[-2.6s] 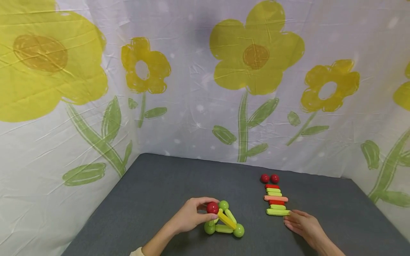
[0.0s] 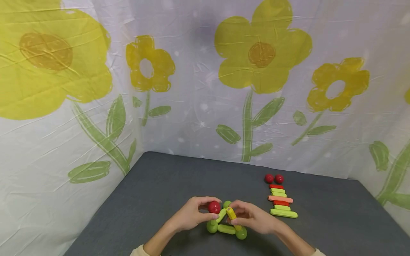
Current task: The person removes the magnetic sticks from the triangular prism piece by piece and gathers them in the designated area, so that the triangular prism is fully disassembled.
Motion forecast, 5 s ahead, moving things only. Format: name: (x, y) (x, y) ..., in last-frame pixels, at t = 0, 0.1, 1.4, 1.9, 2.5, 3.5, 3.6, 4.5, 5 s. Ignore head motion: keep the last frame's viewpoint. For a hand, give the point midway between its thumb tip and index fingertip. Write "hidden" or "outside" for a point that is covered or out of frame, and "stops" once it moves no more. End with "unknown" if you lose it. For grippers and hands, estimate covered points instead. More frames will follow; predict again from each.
long yellow magnetic stick: (234, 218) (234, 218) (259, 204) (282, 212) (285, 216) stops
right hand: (225, 214) (226, 213) (251, 198) (278, 203) (284, 213) (289, 218) (289, 218) (262, 217) (235, 211)

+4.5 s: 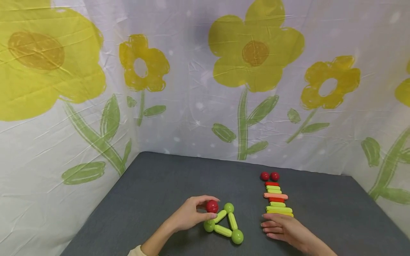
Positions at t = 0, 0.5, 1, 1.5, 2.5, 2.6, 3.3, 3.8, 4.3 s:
red magnetic ball: (212, 206) (211, 207) (210, 208) (210, 208) (210, 207) (211, 207) (230, 192) (261, 184) (280, 180)
green magnetic ball: (237, 237) (237, 236) (237, 227) stops
short lime green magnetic stick: (233, 221) (232, 221) (228, 215) (227, 214) (229, 218) (228, 218) (227, 213) stops
left hand: (213, 206) (212, 208) (209, 217) (208, 218) (208, 216) (208, 217) (208, 212) stops
right hand: (258, 214) (231, 209) (227, 202) (224, 189) (205, 202) (205, 202) (226, 187) (256, 180) (275, 176)

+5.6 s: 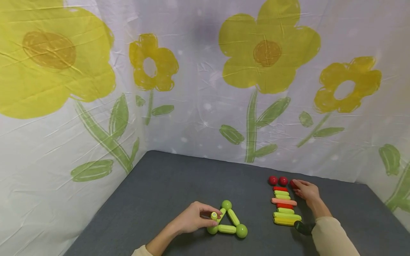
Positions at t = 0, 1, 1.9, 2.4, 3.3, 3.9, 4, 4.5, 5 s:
short lime green magnetic stick: (213, 218) (214, 218) (214, 220) (214, 220) (224, 209) (265, 212) (272, 215) (297, 229) (291, 230)
left hand: (215, 218) (215, 218) (211, 222) (211, 223) (210, 223) (212, 221) (213, 221) (220, 226) (215, 226)
right hand: (288, 180) (297, 179) (236, 192) (212, 203) (219, 200) (257, 201) (265, 203) (292, 220) (288, 228)

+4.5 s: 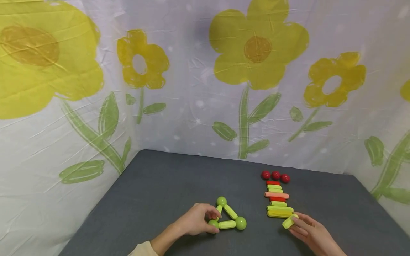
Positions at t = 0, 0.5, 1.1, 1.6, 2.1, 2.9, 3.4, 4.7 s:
short lime green magnetic stick: (290, 221) (283, 222) stops
green magnetic ball: (240, 223) (236, 227) (232, 230) stops
short lime green magnetic stick: (231, 212) (227, 214) stops
green magnetic ball-and-stick frame: (219, 218) (215, 219) (211, 221) stops
left hand: (215, 222) (210, 222) (205, 224) stops
right hand: (285, 213) (281, 220) (282, 220) (283, 219) (282, 217) (244, 222) (228, 223) (225, 223)

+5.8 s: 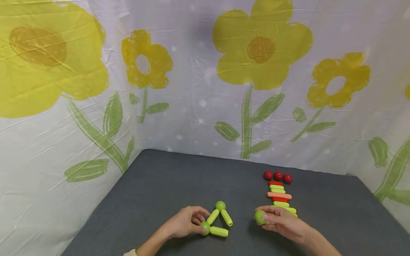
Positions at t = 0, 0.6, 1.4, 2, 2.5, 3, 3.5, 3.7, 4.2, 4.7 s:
green magnetic ball: (260, 217) (282, 197) (299, 184) (299, 183) (296, 181) stops
right hand: (253, 210) (274, 190) (291, 181) (294, 178) (292, 178) (293, 177) (295, 177) (296, 178) (286, 178) (254, 189)

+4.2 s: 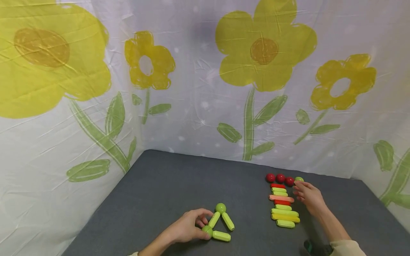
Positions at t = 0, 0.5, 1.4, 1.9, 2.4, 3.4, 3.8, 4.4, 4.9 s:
short lime green magnetic stick: (228, 221) (228, 221) (228, 221) (228, 221) (229, 222) (231, 223) (236, 221) (252, 223) (268, 223)
right hand: (289, 180) (255, 192) (223, 212) (219, 214) (219, 215) (221, 216) (227, 212) (244, 213) (263, 217)

